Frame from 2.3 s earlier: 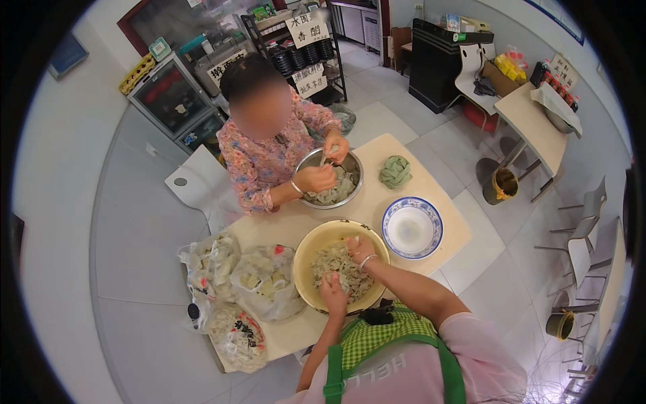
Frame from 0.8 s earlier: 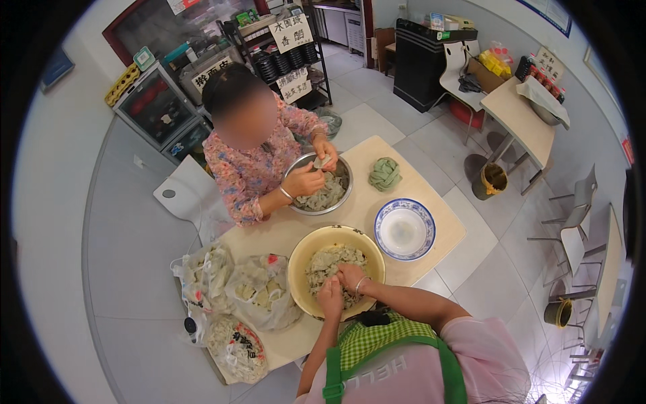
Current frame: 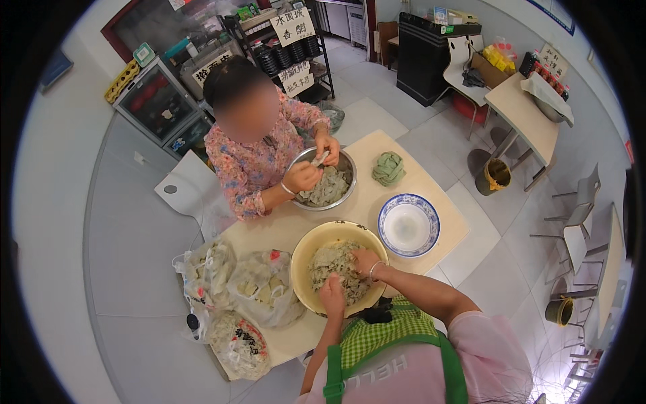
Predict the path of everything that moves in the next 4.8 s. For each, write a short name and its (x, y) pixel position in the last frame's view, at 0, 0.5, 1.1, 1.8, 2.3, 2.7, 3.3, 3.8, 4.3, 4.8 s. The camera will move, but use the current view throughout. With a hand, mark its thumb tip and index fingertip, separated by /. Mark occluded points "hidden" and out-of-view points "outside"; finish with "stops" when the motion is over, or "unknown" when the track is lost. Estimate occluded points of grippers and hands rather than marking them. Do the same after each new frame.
left hand: (335, 275)/(339, 284) (333, 273)/(330, 273) (331, 278)/(332, 278) (335, 280)/(333, 272) (338, 282)/(335, 276) (334, 276)/(333, 272) (328, 278)/(331, 277) (327, 276)/(330, 278) (330, 273)/(330, 275) (312, 278)/(311, 279)
right hand: (351, 268)/(349, 259) (340, 278)/(342, 275) (342, 261)/(343, 257) (339, 276)/(339, 267) (338, 279)/(344, 271) (338, 274)/(341, 271) (344, 263)/(347, 258) (340, 268)/(338, 262) (335, 275)/(336, 273) (345, 270)/(340, 266)

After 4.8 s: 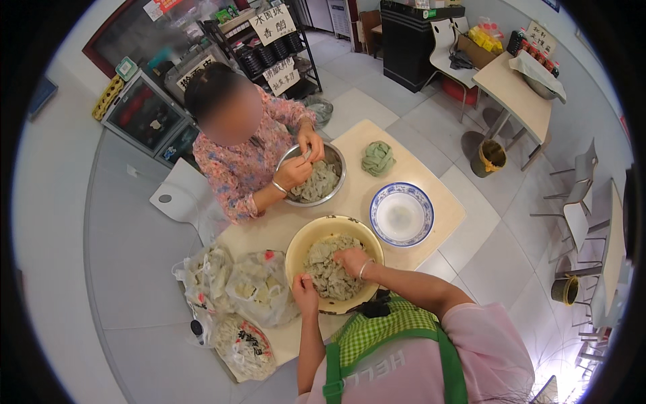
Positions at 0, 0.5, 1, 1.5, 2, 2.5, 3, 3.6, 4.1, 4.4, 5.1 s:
left hand: (308, 275)/(308, 277) (331, 270)/(328, 271) (326, 268)/(327, 269) (316, 271)/(319, 272) (326, 272)/(327, 272) (335, 270)/(327, 265) (337, 274)/(333, 270) (325, 271)/(335, 270) (325, 260)/(320, 245) (326, 263)/(322, 253) (335, 272)/(336, 280)
right hand: (342, 265)/(337, 262) (339, 271)/(342, 272) (331, 278)/(332, 277) (341, 261)/(336, 260) (341, 256)/(341, 254) (338, 270)/(340, 271) (341, 265)/(343, 270) (342, 264)/(340, 262) (346, 264)/(346, 258) (337, 259)/(335, 246) (329, 256)/(337, 258)

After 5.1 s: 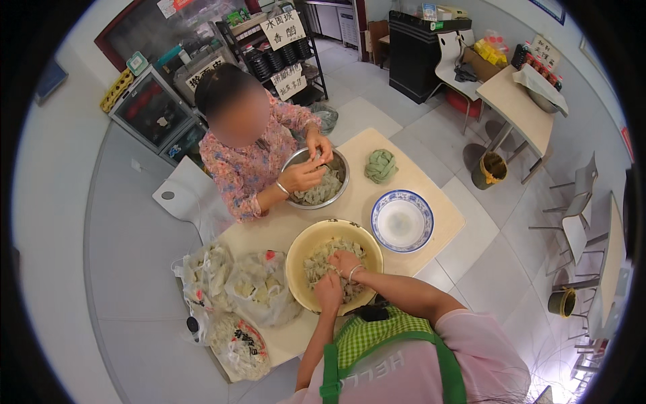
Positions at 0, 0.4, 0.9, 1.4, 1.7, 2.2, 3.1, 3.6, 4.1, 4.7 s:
left hand: (334, 273)/(335, 281) (326, 276)/(323, 268) (323, 272)/(323, 271) (324, 272)/(328, 274) (318, 275)/(322, 276) (323, 270)/(325, 271) (327, 270)/(325, 271) (328, 269)/(329, 274) (313, 272)/(320, 276) (326, 273)/(329, 279)
right hand: (328, 257)/(336, 260) (336, 243)/(339, 246) (330, 272)/(329, 260) (328, 256)/(333, 255) (327, 255)/(329, 254) (335, 258)/(336, 254) (329, 264)/(324, 260) (328, 260)/(329, 256) (336, 248)/(338, 248) (337, 261)/(336, 255)

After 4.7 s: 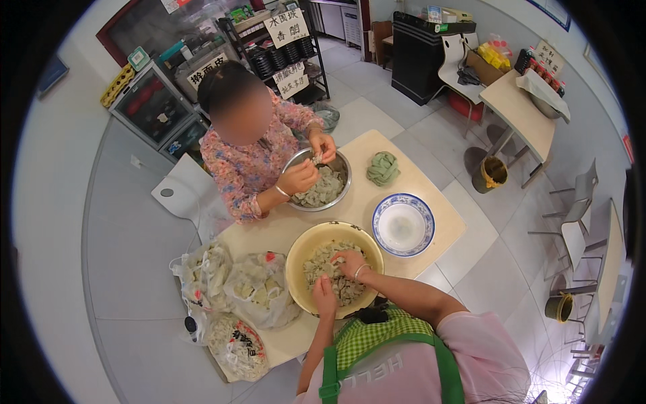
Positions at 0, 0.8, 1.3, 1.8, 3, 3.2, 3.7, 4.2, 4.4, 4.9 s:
left hand: (326, 277)/(329, 283) (327, 278)/(328, 280) (328, 274)/(331, 277) (319, 273)/(328, 286) (325, 275)/(328, 275) (324, 275)/(325, 277) (329, 279)/(327, 279) (331, 284)/(332, 285) (327, 282)/(328, 282) (324, 279)/(320, 267)
right hand: (337, 265)/(336, 259) (337, 273)/(327, 263) (340, 269)/(333, 260) (330, 283)/(326, 277) (331, 278)/(330, 270) (330, 279)/(330, 270) (338, 269)/(338, 262) (336, 286)/(337, 280) (332, 279)/(336, 276) (335, 258)/(333, 256)

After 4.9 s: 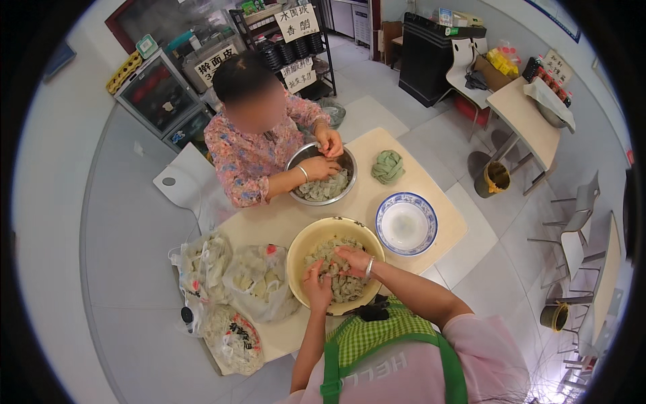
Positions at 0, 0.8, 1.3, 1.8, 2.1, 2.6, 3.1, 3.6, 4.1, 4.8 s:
left hand: (325, 273)/(322, 261) (337, 270)/(333, 272) (325, 268)/(326, 270) (330, 270)/(329, 271) (320, 270)/(327, 269) (330, 272)/(329, 271) (332, 272)/(331, 274) (329, 260)/(330, 262) (334, 279)/(327, 262) (321, 265)/(315, 263)
right hand: (338, 252)/(335, 250) (338, 266)/(336, 263) (336, 268)/(337, 264) (340, 262)/(340, 257) (333, 273)/(326, 264) (333, 274)/(335, 269) (345, 252)/(347, 251) (334, 253)/(333, 248) (343, 264)/(334, 253) (345, 270)/(339, 259)

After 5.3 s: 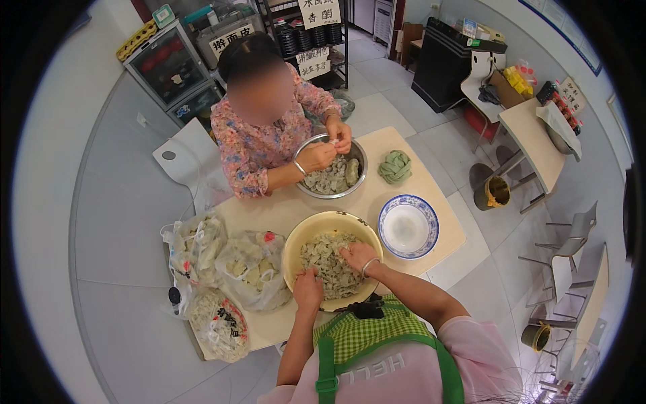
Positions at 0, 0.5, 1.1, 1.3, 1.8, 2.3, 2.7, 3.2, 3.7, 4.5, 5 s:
left hand: (321, 284)/(315, 274) (322, 280)/(318, 278) (326, 267)/(324, 268) (325, 262)/(322, 263) (322, 262)/(317, 252) (315, 255)/(314, 258) (323, 259)/(327, 268) (326, 262)/(328, 274) (326, 277)/(317, 262) (327, 278)/(325, 269) (331, 263)/(325, 255)
right hand: (342, 251)/(349, 252) (330, 271)/(327, 261) (334, 258)/(334, 255) (328, 264)/(328, 262) (343, 271)/(338, 265) (340, 252)/(341, 251) (326, 267)/(328, 261) (330, 269)/(330, 269) (343, 249)/(339, 237) (329, 248)/(322, 240) (336, 259)/(335, 251)

